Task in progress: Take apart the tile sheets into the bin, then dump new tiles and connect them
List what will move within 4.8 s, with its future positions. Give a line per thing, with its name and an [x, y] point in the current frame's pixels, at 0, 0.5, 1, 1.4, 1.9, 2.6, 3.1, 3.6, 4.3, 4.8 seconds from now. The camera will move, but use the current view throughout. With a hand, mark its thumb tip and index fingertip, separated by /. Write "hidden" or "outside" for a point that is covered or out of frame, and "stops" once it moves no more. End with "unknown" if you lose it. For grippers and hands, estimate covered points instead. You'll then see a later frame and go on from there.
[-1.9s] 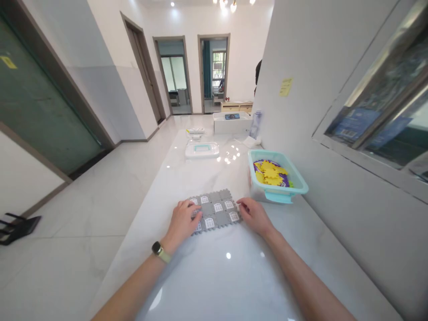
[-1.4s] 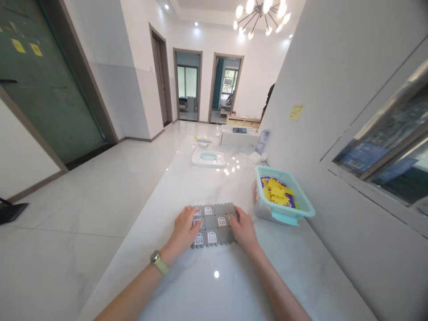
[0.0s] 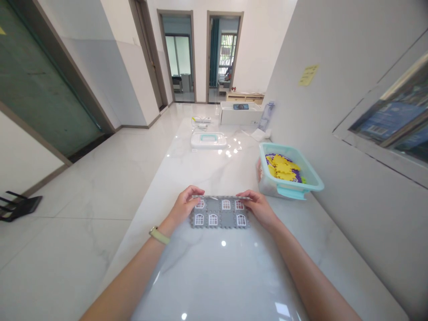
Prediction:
gray interlocking window tiles: [219, 211] [221, 213] [221, 213] [223, 213] [222, 213] [218, 214] [217, 207] [219, 205] [223, 204] [219, 202]
left hand: [201, 199]/[202, 195] [206, 213]/[211, 208] [203, 209]/[212, 199] [214, 224]/[218, 210] [212, 227]/[211, 215] [203, 221]/[209, 206] [207, 209]/[208, 198] [206, 208]/[209, 202] [214, 214]/[217, 208] [208, 208]/[210, 204]
right hand: [242, 201]/[241, 200] [241, 210]/[235, 202] [241, 209]/[234, 202] [236, 226]/[234, 211] [233, 224]/[232, 212] [232, 224]/[232, 211] [234, 214]/[230, 204] [233, 210]/[230, 202] [235, 203]/[238, 205] [231, 206]/[234, 205]

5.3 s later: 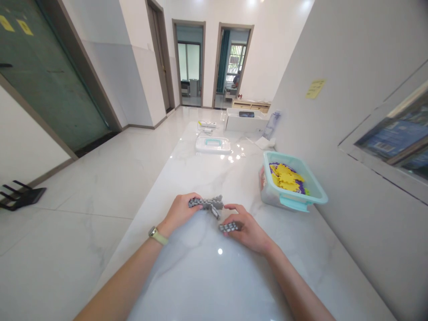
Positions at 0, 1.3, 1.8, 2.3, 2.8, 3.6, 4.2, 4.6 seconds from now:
gray interlocking window tiles: [214, 209] [212, 207] [219, 218] [222, 220] [222, 221] [219, 218] [223, 222] [224, 219]
left hand: [201, 206]/[203, 203] [206, 210]/[208, 207] [214, 217]/[218, 211] [216, 216]/[219, 203] [213, 222]/[213, 217] [208, 218]/[218, 206] [213, 224]/[222, 216] [213, 222]/[222, 216]
right hand: [224, 233]/[223, 229] [232, 211]/[236, 208] [219, 234]/[221, 202] [221, 231]/[221, 215] [224, 238]/[223, 220] [223, 231]/[219, 209] [218, 235]/[218, 210] [217, 235]/[225, 202]

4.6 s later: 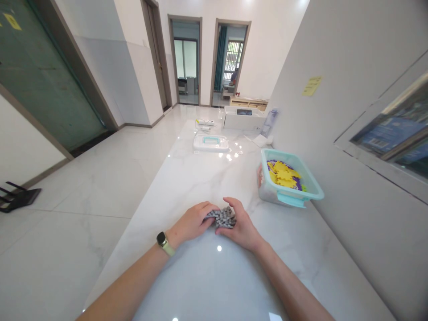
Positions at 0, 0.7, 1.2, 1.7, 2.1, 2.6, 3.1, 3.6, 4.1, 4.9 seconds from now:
gray interlocking window tiles: [223, 217] [220, 216] [219, 214] [225, 211] [217, 221] [220, 226] [287, 196] [251, 182] stops
left hand: [212, 219]/[221, 213] [212, 215]/[219, 210] [212, 212]/[219, 207] [211, 205]/[213, 198] [213, 211]/[221, 205] [217, 217]/[216, 197] [216, 215]/[214, 196] [218, 219]/[221, 202] [220, 223]/[222, 203] [220, 224]/[225, 205]
right hand: [216, 232]/[224, 200] [216, 229]/[219, 210] [216, 224]/[222, 206] [226, 219]/[232, 203] [212, 236]/[218, 201] [209, 239]/[210, 216] [256, 197]/[283, 185] [290, 181]/[309, 176] [293, 186]/[289, 184] [273, 189]/[278, 188]

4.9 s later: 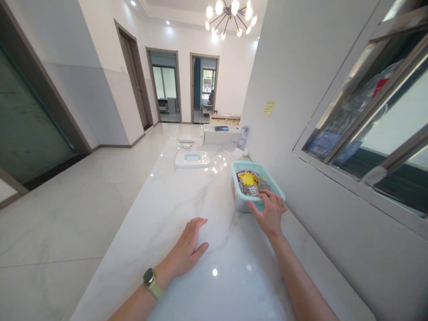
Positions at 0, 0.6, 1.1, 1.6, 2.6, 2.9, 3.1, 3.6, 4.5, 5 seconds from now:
teal-rimmed plastic bin of tiles: [255, 186] [212, 213] [211, 212] [229, 212] [226, 206] [223, 206] [218, 206] [213, 210] [210, 212] [210, 212]
left hand: [205, 243]/[208, 223] [172, 218]/[163, 201] [173, 214]/[174, 203] [184, 223]/[176, 201] [191, 227]/[193, 208] [189, 223]/[183, 203] [180, 218]/[176, 200] [180, 218]/[177, 199] [168, 207]/[179, 200] [173, 209]/[179, 200]
right hand: [251, 199]/[255, 198] [246, 205]/[244, 197] [246, 201]/[239, 203] [261, 199]/[251, 199] [260, 199]/[257, 196] [255, 201]/[250, 199] [251, 202]/[248, 196] [247, 207]/[247, 199] [245, 203]/[237, 209] [243, 207]/[237, 210]

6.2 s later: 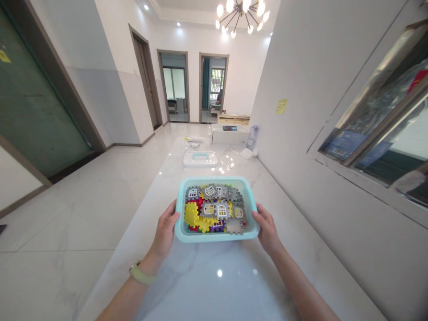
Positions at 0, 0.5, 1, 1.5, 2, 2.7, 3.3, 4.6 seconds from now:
left hand: [180, 211]/[183, 197] [179, 211]/[180, 196] [181, 211]/[181, 196] [184, 212]/[183, 197] [182, 212]/[179, 197] [181, 213]/[178, 197] [181, 214]/[183, 200] [177, 211]/[175, 204]
right hand: [252, 211]/[247, 207] [251, 212]/[245, 207] [252, 212]/[246, 208] [251, 212]/[246, 209] [254, 209]/[245, 211] [255, 205]/[247, 219] [257, 206]/[251, 200] [255, 209]/[249, 198]

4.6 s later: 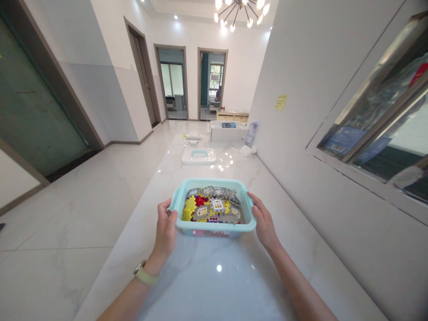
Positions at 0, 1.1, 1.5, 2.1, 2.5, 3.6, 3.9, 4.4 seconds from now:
left hand: [175, 209]/[173, 201] [176, 209]/[171, 203] [176, 209]/[171, 203] [175, 209]/[171, 202] [175, 208]/[171, 201] [176, 209]/[178, 209] [176, 209]/[179, 208] [177, 209]/[180, 206]

